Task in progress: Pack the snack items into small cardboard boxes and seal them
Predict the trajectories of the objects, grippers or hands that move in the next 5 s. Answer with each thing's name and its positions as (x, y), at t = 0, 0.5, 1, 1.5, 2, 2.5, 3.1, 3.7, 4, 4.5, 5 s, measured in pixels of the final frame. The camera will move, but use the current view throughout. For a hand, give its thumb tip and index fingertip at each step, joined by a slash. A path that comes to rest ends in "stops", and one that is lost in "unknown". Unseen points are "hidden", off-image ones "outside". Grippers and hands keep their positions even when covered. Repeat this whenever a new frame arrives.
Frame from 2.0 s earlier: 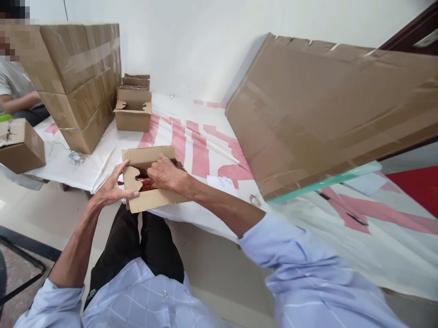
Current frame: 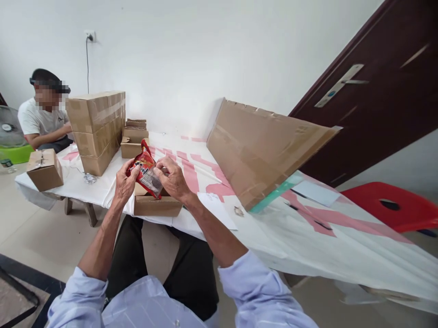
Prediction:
red snack packet: (147, 173) (149, 188) (153, 229) (156, 241) (158, 247) (157, 261) (169, 236) (164, 231) (163, 235) (185, 220) (147, 209)
left hand: (142, 166)/(139, 160) (139, 176)/(137, 166) (148, 209)/(146, 208) (149, 219)/(150, 215) (153, 225)/(149, 227) (153, 237)/(151, 239) (156, 220)/(145, 233) (154, 216)/(145, 231) (152, 219)/(150, 225) (166, 216)/(152, 225) (137, 209)/(129, 216)
right hand: (155, 170)/(156, 173) (160, 203)/(155, 190) (166, 239)/(156, 226) (171, 239)/(156, 240) (176, 240)/(168, 249) (176, 244)/(174, 257) (194, 233)/(190, 246) (183, 226)/(180, 238) (182, 231)/(178, 242) (215, 222)/(208, 235) (185, 209)/(184, 205)

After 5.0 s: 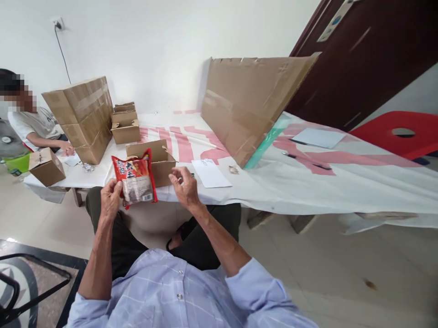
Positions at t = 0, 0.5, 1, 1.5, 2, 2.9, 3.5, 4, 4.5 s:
open small cardboard box: (156, 161) (151, 168) (150, 165) (149, 155) (129, 144) (122, 136) (121, 131) (122, 127) (121, 133)
red snack packet: (135, 179) (104, 165) (117, 153) (125, 140) hidden hidden hidden hidden hidden
left hand: (124, 181)/(121, 189) (97, 165)/(98, 169) (111, 153)/(110, 155) (119, 138)/(118, 140) (114, 160)/(114, 160) (127, 149)/(126, 150) (125, 142)/(124, 143) (127, 140)/(125, 141) (134, 157)/(132, 157)
right hand: (170, 174)/(170, 172) (169, 168)/(167, 162) (166, 166)/(166, 166) (163, 162)/(163, 164) (136, 145)/(137, 146) (183, 176)/(183, 174) stops

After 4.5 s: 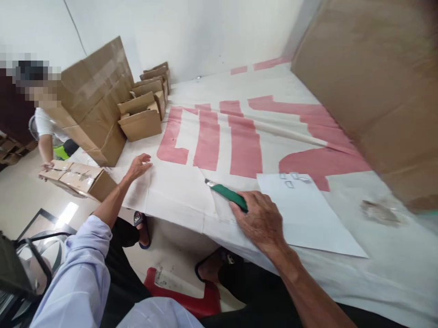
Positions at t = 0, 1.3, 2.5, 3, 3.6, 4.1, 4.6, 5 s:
taped small cardboard box: (92, 183) (96, 187) (114, 182) (142, 188) (158, 193) (158, 197) (151, 206) (152, 205)
left hand: (152, 158)/(151, 156) (100, 192)/(95, 185) (92, 185)/(87, 180) (124, 207)/(119, 181) (145, 218)/(124, 187) (157, 225)/(127, 197) (163, 226)/(131, 199) (161, 227)/(132, 200)
right hand: (233, 201)/(233, 196) (232, 197)/(234, 193) (233, 194)/(235, 189) (234, 196)/(235, 190) (237, 200)/(238, 192) (189, 202)/(185, 189) (138, 214)/(137, 210) (138, 214)/(137, 208)

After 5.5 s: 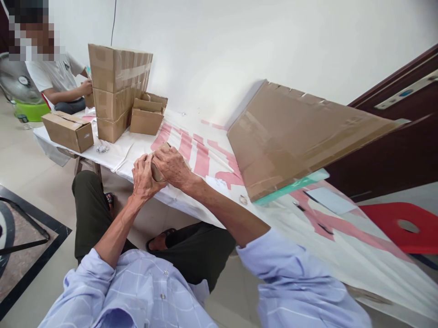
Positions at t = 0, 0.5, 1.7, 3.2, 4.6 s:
left hand: (164, 180)/(153, 153) (165, 182)/(153, 153) (150, 175)/(137, 149) (153, 182)/(139, 155) (155, 185)/(145, 158)
right hand: (156, 162)/(151, 162) (163, 156)/(161, 162) (222, 176)/(224, 179) (224, 152)/(216, 153) (148, 168)/(144, 167)

